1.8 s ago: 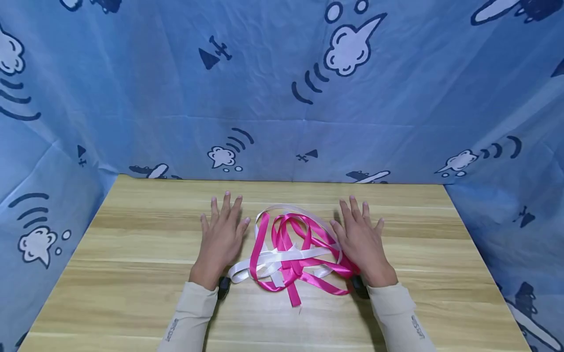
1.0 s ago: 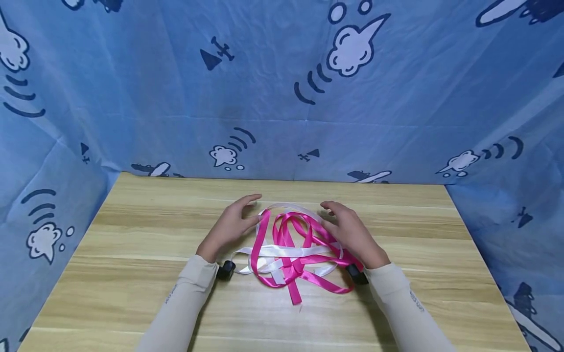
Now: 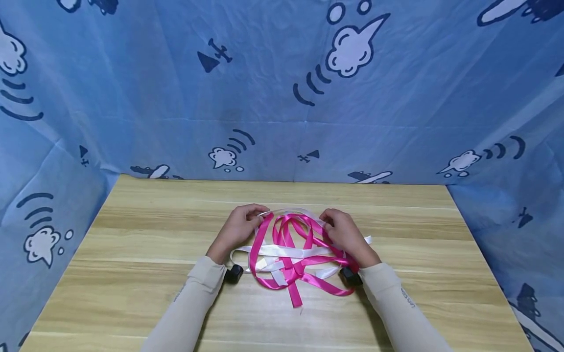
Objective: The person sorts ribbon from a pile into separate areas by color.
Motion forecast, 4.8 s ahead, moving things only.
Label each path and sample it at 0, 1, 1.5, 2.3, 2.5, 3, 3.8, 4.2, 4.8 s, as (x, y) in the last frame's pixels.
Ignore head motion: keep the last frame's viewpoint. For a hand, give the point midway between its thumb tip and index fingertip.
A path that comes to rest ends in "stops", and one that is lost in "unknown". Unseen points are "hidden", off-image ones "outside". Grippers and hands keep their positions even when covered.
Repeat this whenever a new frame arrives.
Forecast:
left hand: (277, 215) (267, 209) (257, 205) (236, 204) (228, 203) (212, 201) (188, 201) (178, 199) (171, 200)
right hand: (330, 223) (345, 213) (352, 210) (369, 209) (375, 208) (385, 207) (402, 210) (409, 210) (413, 210)

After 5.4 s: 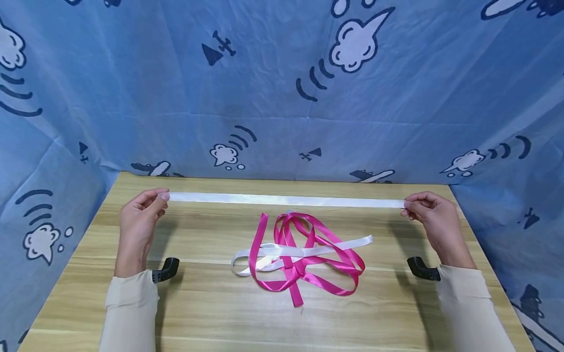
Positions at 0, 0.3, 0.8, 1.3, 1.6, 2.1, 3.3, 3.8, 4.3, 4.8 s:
white satin ribbon: (286, 200) (286, 195) (287, 188) stops
left hand: (179, 191) (183, 186) (193, 179) (199, 178) (204, 179) (208, 181) (200, 181) (201, 181) (222, 190) (251, 207)
right hand: (413, 200) (408, 196) (400, 190) (397, 185) (394, 187) (391, 188) (401, 188) (409, 186) (381, 193) (351, 211)

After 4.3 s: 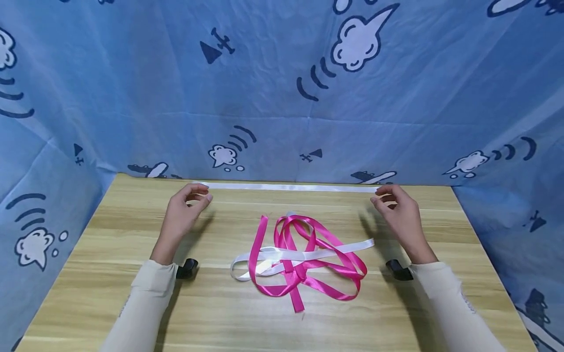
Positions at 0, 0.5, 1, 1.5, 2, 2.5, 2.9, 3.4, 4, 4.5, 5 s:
white satin ribbon: (284, 254) (284, 254) (284, 254) (284, 254) (287, 254) (286, 261) (285, 262) (287, 259) (289, 249) (292, 240) (294, 232)
left hand: (220, 192) (251, 210) (273, 230) (288, 243) (290, 252) (287, 261) (285, 260) (286, 258) (286, 250) (279, 242) (273, 234)
right hand: (383, 195) (353, 213) (321, 236) (305, 249) (301, 257) (302, 261) (304, 261) (306, 257) (312, 248) (325, 238) (343, 231)

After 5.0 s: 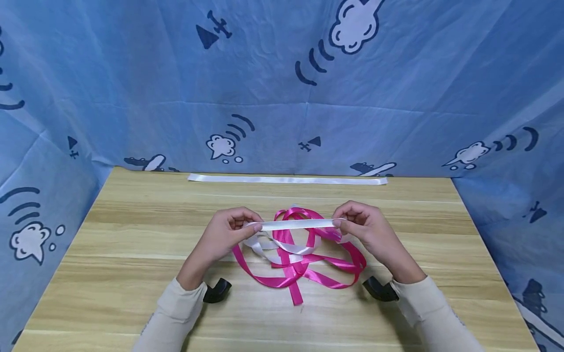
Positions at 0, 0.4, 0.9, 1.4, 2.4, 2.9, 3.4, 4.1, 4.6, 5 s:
white satin ribbon: (293, 224) (298, 215) (299, 208) (294, 205) (284, 200) (282, 197) (286, 193) (284, 185) stops
left hand: (271, 226) (262, 217) (242, 208) (223, 206) (188, 197) (179, 194) (178, 190) (185, 183) (194, 182) (201, 183)
right hand: (342, 222) (364, 211) (380, 205) (386, 203) (394, 201) (404, 197) (411, 192) (400, 184) (395, 182) (391, 186)

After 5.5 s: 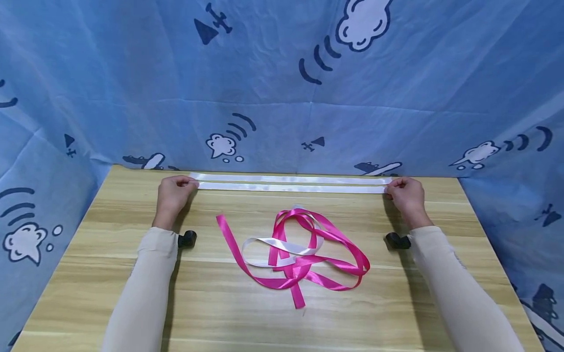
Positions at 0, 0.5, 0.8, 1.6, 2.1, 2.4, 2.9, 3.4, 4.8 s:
white satin ribbon: (274, 242) (274, 242) (274, 242) (274, 242) (274, 242) (274, 242) (274, 242) (274, 242) (289, 245)
left hand: (207, 183) (209, 184) (208, 184) (201, 177) (211, 180) (227, 191) (263, 216) (290, 233) (292, 246)
right hand: (396, 188) (398, 188) (398, 188) (412, 182) (400, 179) (373, 188) (324, 216) (303, 236) (305, 246)

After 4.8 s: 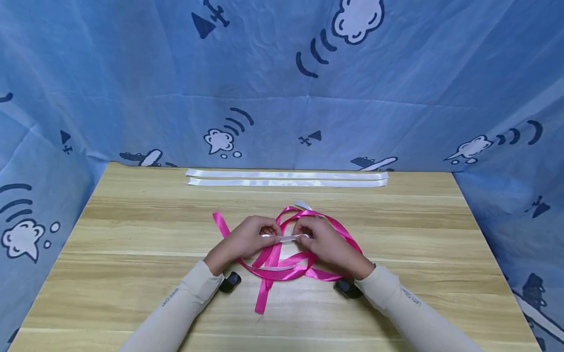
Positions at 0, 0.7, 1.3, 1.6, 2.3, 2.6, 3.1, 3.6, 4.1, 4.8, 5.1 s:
white satin ribbon: (287, 239) (290, 230) (295, 220) (297, 217) (296, 213) (294, 211) (288, 207) (284, 203) (285, 196) (285, 184) (286, 184)
left hand: (290, 240) (284, 234) (264, 223) (253, 220) (228, 214) (220, 211) (198, 206) (180, 202) (182, 196) (193, 184) (200, 182)
right hand: (303, 240) (319, 231) (348, 220) (362, 216) (381, 213) (385, 212) (394, 210) (403, 205) (403, 199) (393, 186) (389, 186)

